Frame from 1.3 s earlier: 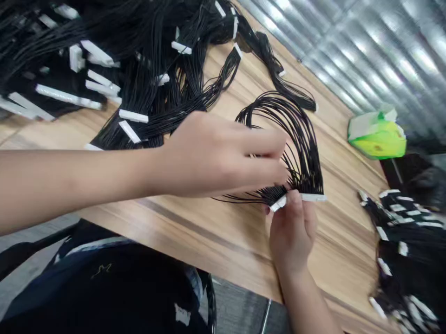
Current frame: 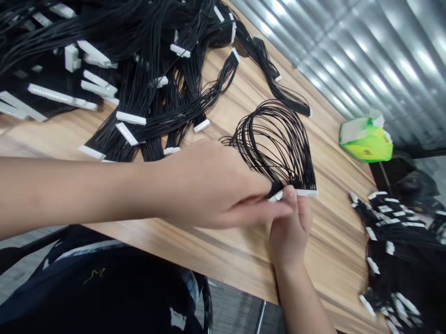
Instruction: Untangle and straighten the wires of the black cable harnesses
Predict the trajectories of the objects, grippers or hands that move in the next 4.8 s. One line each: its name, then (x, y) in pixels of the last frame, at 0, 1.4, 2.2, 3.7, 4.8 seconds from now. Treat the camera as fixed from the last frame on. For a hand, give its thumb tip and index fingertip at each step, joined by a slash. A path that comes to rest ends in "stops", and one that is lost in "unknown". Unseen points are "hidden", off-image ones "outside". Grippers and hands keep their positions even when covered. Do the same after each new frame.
black wire harness with white connectors: (277, 151) (272, 157) (269, 159) (257, 160) (260, 179)
left hand: (280, 208)/(234, 203) (254, 186)/(247, 188) (255, 193)/(249, 192) (237, 150)/(235, 152) (261, 156)/(268, 164)
right hand: (290, 185)/(275, 188) (277, 193)/(259, 199) (270, 195)/(251, 203) (263, 193)/(249, 190) (278, 195)/(258, 189)

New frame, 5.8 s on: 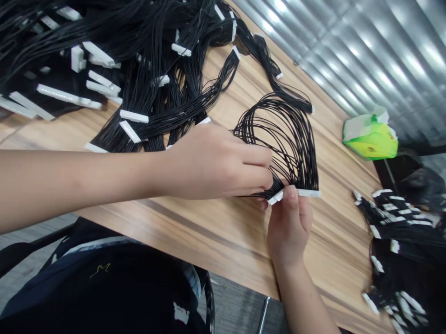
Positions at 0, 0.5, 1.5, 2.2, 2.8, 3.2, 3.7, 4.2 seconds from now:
black wire harness with white connectors: (281, 148) (277, 151) (271, 153) (269, 152) (268, 157) (273, 153) stops
left hand: (263, 176)/(254, 182) (262, 177)/(254, 190) (254, 176)/(253, 185) (261, 197)/(238, 188) (258, 171)/(249, 170) (263, 176)/(255, 175) (257, 178)/(252, 189) (256, 179)/(250, 177)
right hand: (291, 185)/(272, 185) (285, 187)/(267, 192) (275, 183)/(258, 185) (277, 180)/(262, 190) (281, 184)/(265, 182) (284, 184)/(268, 184) (283, 188)/(267, 191) (274, 187)/(255, 192)

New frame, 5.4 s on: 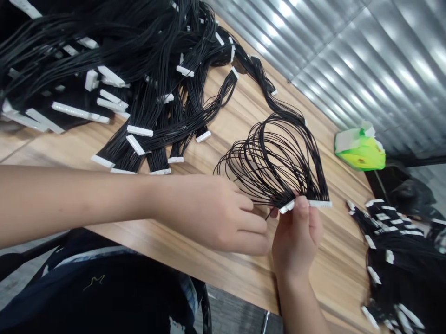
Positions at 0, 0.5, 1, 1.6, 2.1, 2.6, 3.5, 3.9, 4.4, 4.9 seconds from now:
black wire harness with white connectors: (275, 165) (270, 169) (248, 185) (234, 195) (223, 208) (220, 208) (220, 211) (219, 210) (270, 179) (268, 167)
left hand: (254, 236)/(251, 237) (253, 174)/(244, 172) (265, 167)/(266, 171) (259, 175)/(259, 181) (245, 178)/(255, 197) (259, 193)/(258, 200) (256, 194)/(256, 202) (255, 191)/(256, 201) (255, 166)/(263, 172) (253, 181)/(247, 191)
right hand: (304, 196)/(286, 198) (285, 200)/(270, 196) (265, 205)/(244, 209) (257, 211)/(239, 209) (255, 216)/(236, 220) (249, 216)/(238, 229) (251, 214)/(227, 209) (250, 212)/(234, 208) (280, 194)/(266, 193) (281, 195)/(265, 194)

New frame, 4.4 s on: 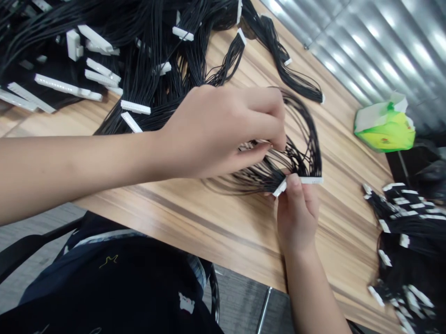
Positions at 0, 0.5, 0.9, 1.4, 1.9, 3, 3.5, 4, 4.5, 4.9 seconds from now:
black wire harness with white connectors: (282, 158) (280, 145) (286, 145) (282, 145) (271, 151) (265, 153) (238, 179) (234, 188) (307, 156) (294, 141)
left hand: (267, 142)/(275, 150) (263, 160)/(256, 172) (272, 161)/(255, 175) (275, 196)/(240, 183) (255, 133)/(267, 130) (258, 125)/(250, 128) (278, 157)/(279, 164) (274, 171)/(276, 179) (287, 172)/(274, 182) (285, 170)/(257, 179)
right hand: (293, 175)/(276, 174) (295, 176)/(276, 175) (291, 176)/(271, 177) (289, 174)/(271, 174) (285, 177)/(268, 178) (287, 178)/(267, 176) (266, 194)/(243, 195) (262, 199)/(251, 176) (298, 185)/(279, 180) (298, 186)/(278, 181)

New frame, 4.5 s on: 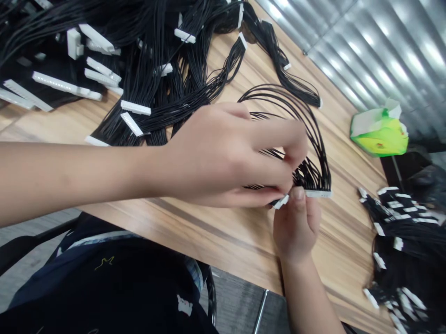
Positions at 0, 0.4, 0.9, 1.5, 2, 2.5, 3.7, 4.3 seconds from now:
black wire harness with white connectors: (307, 160) (294, 144) (283, 152) (277, 146) (279, 156) (286, 142) (289, 144) (283, 146)
left hand: (288, 176)/(274, 185) (285, 173)/(257, 182) (266, 173)/(259, 178) (292, 211)/(245, 197) (265, 151)/(256, 149) (280, 176)/(271, 174) (280, 166)/(247, 185) (263, 171)/(265, 174)
right hand: (297, 188)/(278, 183) (297, 189)/(277, 184) (284, 186)/(261, 188) (288, 176)/(269, 175) (287, 180)/(269, 179) (295, 184)/(278, 181) (299, 187)/(279, 183) (287, 187)/(267, 182)

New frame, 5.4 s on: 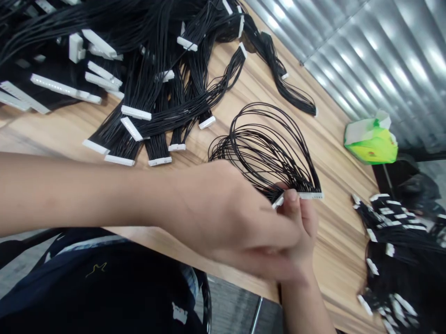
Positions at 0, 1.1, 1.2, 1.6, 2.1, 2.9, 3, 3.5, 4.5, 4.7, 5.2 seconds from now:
black wire harness with white connectors: (270, 158) (282, 161) (279, 162) (280, 158) (284, 157) (286, 153) (291, 148) (261, 158) (231, 196) (232, 199) (228, 199)
left hand: (295, 265)/(243, 242) (270, 179)/(252, 187) (262, 174)/(257, 183) (252, 171)/(254, 178) (294, 196)/(233, 217) (268, 194)/(256, 196) (258, 157)/(267, 175) (268, 112)/(247, 123) (276, 176)/(278, 188) (275, 177)/(278, 185) (282, 181)/(275, 181)
right hand: (289, 190)/(271, 188) (291, 194)/(275, 187) (289, 195)/(272, 188) (280, 193)/(262, 189) (283, 195)/(262, 193) (294, 186)/(275, 186) (297, 185)/(276, 186) (285, 186)/(264, 184) (257, 209)/(237, 205) (260, 207)/(239, 206) (268, 205)/(244, 206)

